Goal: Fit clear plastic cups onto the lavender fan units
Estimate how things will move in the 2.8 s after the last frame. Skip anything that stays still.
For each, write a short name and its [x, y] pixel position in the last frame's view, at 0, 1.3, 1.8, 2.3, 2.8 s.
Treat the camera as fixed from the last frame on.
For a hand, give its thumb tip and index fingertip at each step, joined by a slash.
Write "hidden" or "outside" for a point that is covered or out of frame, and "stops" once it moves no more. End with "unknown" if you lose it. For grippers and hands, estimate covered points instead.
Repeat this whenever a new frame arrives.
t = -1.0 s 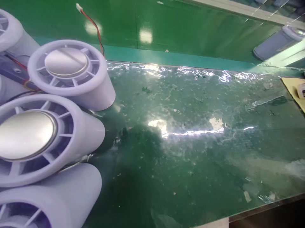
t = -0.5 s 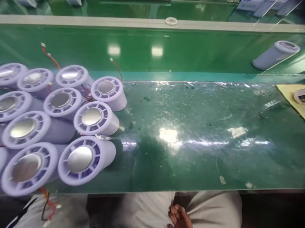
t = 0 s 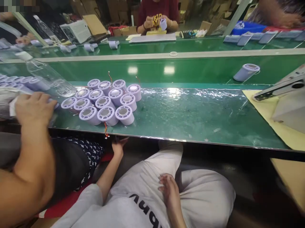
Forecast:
smartphone in pink case: [121, 140] [163, 178] [162, 177] [162, 176] [148, 158]
left hand: [120, 137]/[123, 136] [151, 191]/[150, 186] [151, 190]/[151, 185] [151, 189]/[151, 185] [138, 164]/[139, 166]
right hand: [167, 176]/[164, 177] [175, 175]/[156, 163] [175, 174]/[159, 162] [174, 173]/[158, 160] [163, 162]/[153, 159]

